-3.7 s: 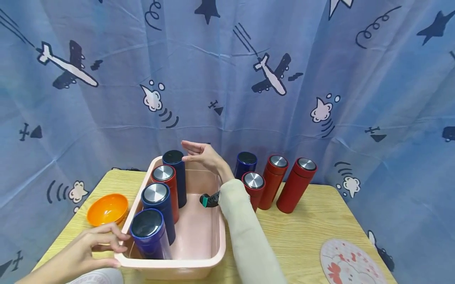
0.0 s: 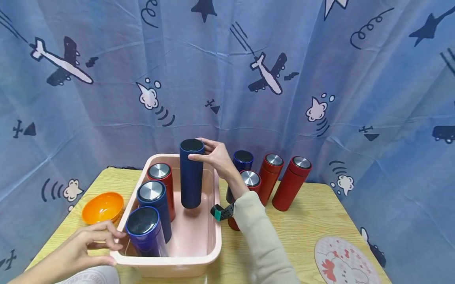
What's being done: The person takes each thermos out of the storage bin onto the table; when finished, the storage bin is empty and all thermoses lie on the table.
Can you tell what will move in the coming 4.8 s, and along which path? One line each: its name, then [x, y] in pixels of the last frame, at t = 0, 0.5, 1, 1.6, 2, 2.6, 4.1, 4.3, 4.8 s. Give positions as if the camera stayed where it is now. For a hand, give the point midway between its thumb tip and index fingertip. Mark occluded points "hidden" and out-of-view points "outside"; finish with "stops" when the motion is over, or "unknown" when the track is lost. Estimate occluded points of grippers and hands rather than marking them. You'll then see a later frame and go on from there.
matte navy thermos with black lid: [191, 174] [194, 175] [198, 180] [201, 182] [206, 177] [220, 175] [267, 202] [272, 204] [278, 207]
right hand: [200, 148] [203, 149] [208, 154] [212, 152] [220, 144] [235, 139] [285, 174] [291, 178] [297, 185]

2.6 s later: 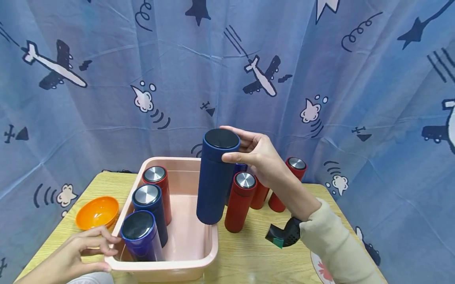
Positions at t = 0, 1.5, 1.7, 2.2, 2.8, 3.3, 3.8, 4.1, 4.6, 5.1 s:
matte navy thermos with black lid: [215, 177] [260, 205] [266, 206] [274, 206] [275, 209] [272, 209] [267, 205] stops
right hand: [230, 141] [280, 175] [285, 179] [291, 185] [292, 190] [288, 189] [283, 187] stops

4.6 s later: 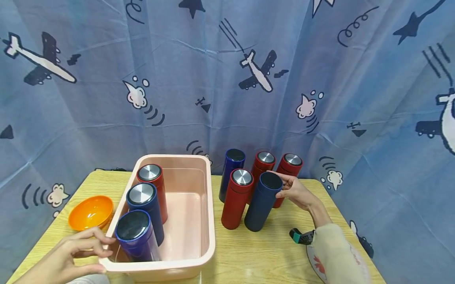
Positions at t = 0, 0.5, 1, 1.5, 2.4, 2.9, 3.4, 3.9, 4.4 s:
right hand: [279, 184] [279, 184] [284, 183] [300, 191] [290, 204] [269, 206] [241, 206] [209, 212] [184, 223]

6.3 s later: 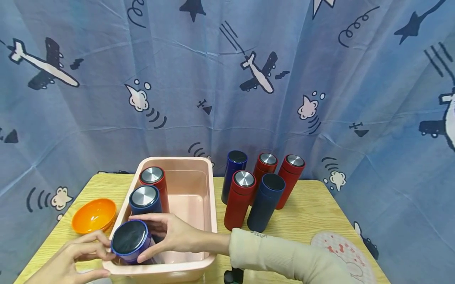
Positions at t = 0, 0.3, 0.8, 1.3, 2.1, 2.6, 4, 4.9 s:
glossy blue thermos with black lid: [134, 245] [133, 245] [152, 240] [171, 231] [188, 226] [193, 222] [210, 184] [243, 188]
right hand: [145, 235] [142, 235] [158, 228] [179, 215] [197, 207] [202, 199] [222, 151] [258, 157]

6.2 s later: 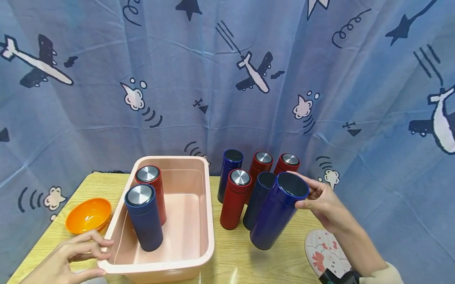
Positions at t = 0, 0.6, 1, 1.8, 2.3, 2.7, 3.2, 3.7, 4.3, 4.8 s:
glossy blue thermos with black lid: [278, 211] [288, 213] [295, 216] [297, 212] [291, 205] [288, 201] [281, 197] stops
right hand: [298, 187] [310, 199] [320, 199] [319, 195] [313, 190] [308, 186] [302, 184] [303, 184] [305, 184] [322, 183]

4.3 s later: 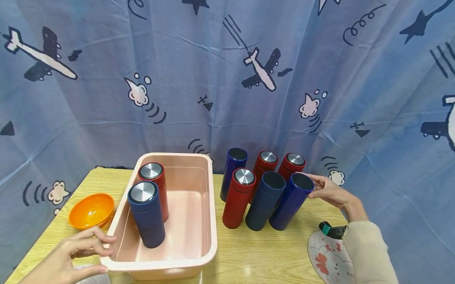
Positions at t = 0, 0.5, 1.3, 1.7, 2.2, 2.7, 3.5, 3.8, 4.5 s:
right hand: [311, 185] [328, 185] [324, 200] [290, 205] [242, 196] [195, 180] [155, 176] [150, 181] [149, 187]

